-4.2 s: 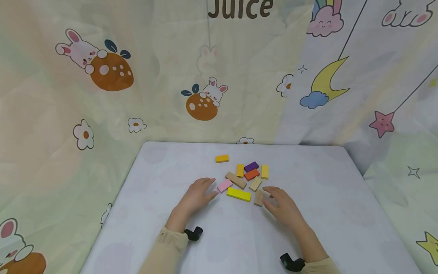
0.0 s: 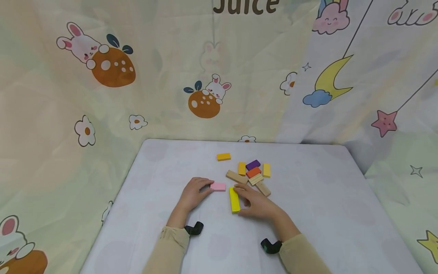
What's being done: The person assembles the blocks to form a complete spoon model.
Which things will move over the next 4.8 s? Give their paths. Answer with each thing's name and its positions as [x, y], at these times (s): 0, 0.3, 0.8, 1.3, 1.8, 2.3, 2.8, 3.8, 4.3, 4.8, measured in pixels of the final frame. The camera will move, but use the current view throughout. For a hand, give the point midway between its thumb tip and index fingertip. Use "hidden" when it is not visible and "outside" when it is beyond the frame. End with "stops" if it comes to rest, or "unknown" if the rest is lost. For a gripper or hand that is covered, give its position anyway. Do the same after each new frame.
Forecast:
long bright yellow block: [235, 200] [224, 203] [218, 203] stops
short tan wooden block: [264, 189] [264, 189] [264, 189] [264, 189] [264, 189] [264, 189] [264, 189] [259, 191] [259, 192] [239, 206]
right hand: [235, 202] [225, 206] [220, 206] unknown

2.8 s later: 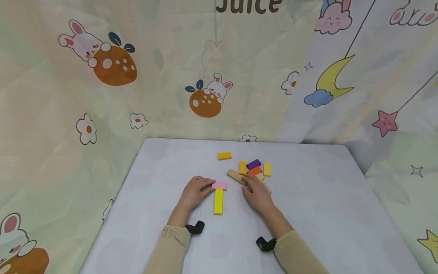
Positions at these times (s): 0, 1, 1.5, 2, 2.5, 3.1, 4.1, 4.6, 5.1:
short tan wooden block: [268, 189] [260, 191] [260, 191] [240, 205] [219, 221] stops
right hand: [244, 184] [265, 191] [263, 193] [243, 207] [221, 223] [218, 227] [218, 226] [218, 227] [248, 195]

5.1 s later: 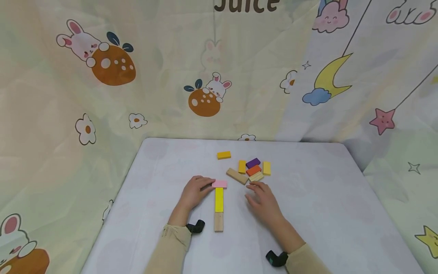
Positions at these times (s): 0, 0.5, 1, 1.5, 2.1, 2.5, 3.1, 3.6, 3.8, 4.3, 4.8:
pale striped wooden block: [256, 177] [256, 177] [256, 177] [256, 177] [251, 182] [230, 209] [218, 241] stops
right hand: [247, 193] [260, 179] [259, 179] [259, 178] [252, 184] [232, 211] [219, 244] stops

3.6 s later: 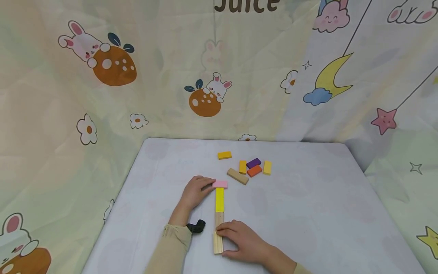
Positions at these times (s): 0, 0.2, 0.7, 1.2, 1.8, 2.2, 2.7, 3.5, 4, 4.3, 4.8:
long tan wooden block: [237, 177] [237, 177] [237, 177] [237, 177] [237, 177] [237, 177] [237, 176] [237, 176] [230, 176] [226, 174] [221, 175]
right hand: [220, 247] [218, 246] [219, 247] [219, 245] [220, 240] [243, 189] [245, 179] [244, 179] [238, 176] [233, 174] [228, 174]

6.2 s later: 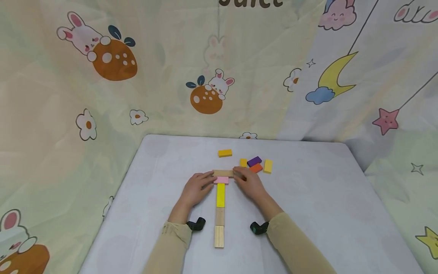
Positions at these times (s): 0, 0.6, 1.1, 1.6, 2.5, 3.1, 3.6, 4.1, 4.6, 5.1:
orange block: [256, 168] [254, 169] [255, 169] [254, 169] [247, 169] [225, 162] [217, 162] [214, 164] stops
right hand: [235, 174] [254, 170] [257, 170] [256, 169] [247, 169] [225, 162] [217, 162] [213, 163] [214, 163] [235, 161]

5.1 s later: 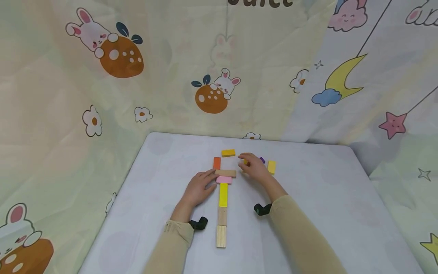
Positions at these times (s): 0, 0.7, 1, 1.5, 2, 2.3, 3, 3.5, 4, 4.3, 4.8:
small golden yellow block: [246, 163] [247, 165] [246, 165] [246, 165] [239, 163] stops
right hand: [239, 161] [248, 165] [248, 166] [248, 166] [240, 164] [237, 164] [238, 165] [258, 165] [274, 168] stops

